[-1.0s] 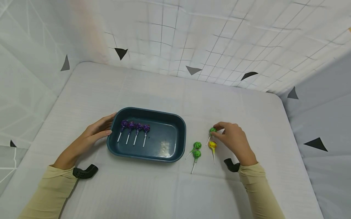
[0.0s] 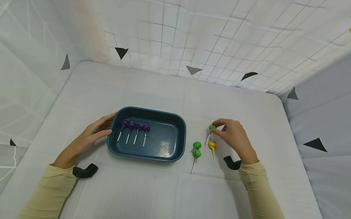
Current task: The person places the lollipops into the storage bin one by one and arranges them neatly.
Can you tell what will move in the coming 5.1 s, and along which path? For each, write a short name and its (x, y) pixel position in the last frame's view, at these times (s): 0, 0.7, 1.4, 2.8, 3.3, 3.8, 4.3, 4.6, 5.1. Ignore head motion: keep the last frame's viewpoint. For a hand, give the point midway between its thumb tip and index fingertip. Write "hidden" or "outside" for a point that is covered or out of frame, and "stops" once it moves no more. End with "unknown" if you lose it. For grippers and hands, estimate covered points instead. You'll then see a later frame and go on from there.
green lollipop: (211, 130) (206, 128) (201, 125) (192, 122) (185, 122) (178, 123) (172, 123) (167, 123) (160, 123)
right hand: (216, 129) (211, 127) (205, 123) (196, 120) (189, 120) (181, 121) (175, 122) (171, 121) (164, 122)

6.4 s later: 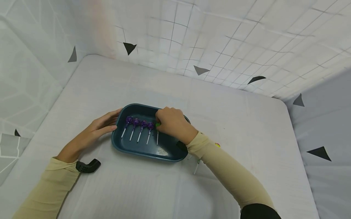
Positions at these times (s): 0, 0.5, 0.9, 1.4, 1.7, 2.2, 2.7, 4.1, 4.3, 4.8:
right hand: (163, 127) (161, 128) (160, 129) (161, 128) (163, 126) (169, 123) (181, 120) (204, 136) (206, 140) (204, 148)

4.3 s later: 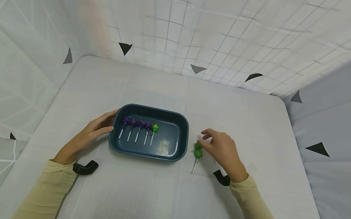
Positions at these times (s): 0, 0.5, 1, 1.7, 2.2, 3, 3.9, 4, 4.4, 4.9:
green lollipop: (197, 147) (197, 146) (197, 146) (198, 144) (198, 141) (192, 134) (184, 132) (183, 132) (176, 131) (168, 130)
right hand: (203, 139) (202, 146) (202, 146) (202, 143) (203, 139) (196, 133) (188, 130) (186, 130) (180, 129) (171, 127)

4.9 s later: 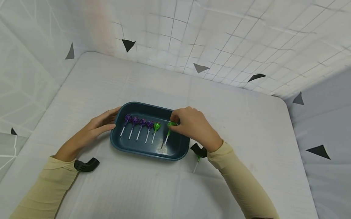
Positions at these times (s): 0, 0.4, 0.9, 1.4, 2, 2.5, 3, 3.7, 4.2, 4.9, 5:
green lollipop: (170, 129) (165, 130) stops
right hand: (174, 126) (169, 126) (167, 127) (168, 126) (167, 126) (168, 126) (168, 126) (177, 129) (187, 131) (197, 138) (198, 139)

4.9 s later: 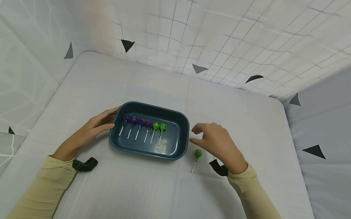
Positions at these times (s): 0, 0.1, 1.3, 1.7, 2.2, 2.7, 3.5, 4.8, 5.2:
green lollipop: (197, 156) (197, 156) (196, 156) (197, 156) (198, 153) (198, 148) (193, 139) (184, 134) (179, 133)
right hand: (195, 138) (196, 139) (201, 155) (201, 155) (202, 151) (201, 146) (196, 138) (185, 133) (181, 131)

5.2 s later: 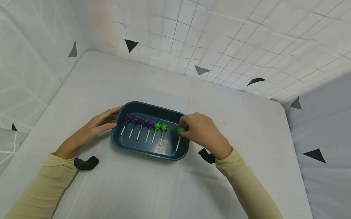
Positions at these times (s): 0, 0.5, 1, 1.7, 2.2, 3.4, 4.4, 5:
green lollipop: (180, 133) (173, 132) stops
right hand: (183, 132) (176, 130) (175, 130) (174, 129) (174, 128) (176, 127) (190, 130) (204, 134)

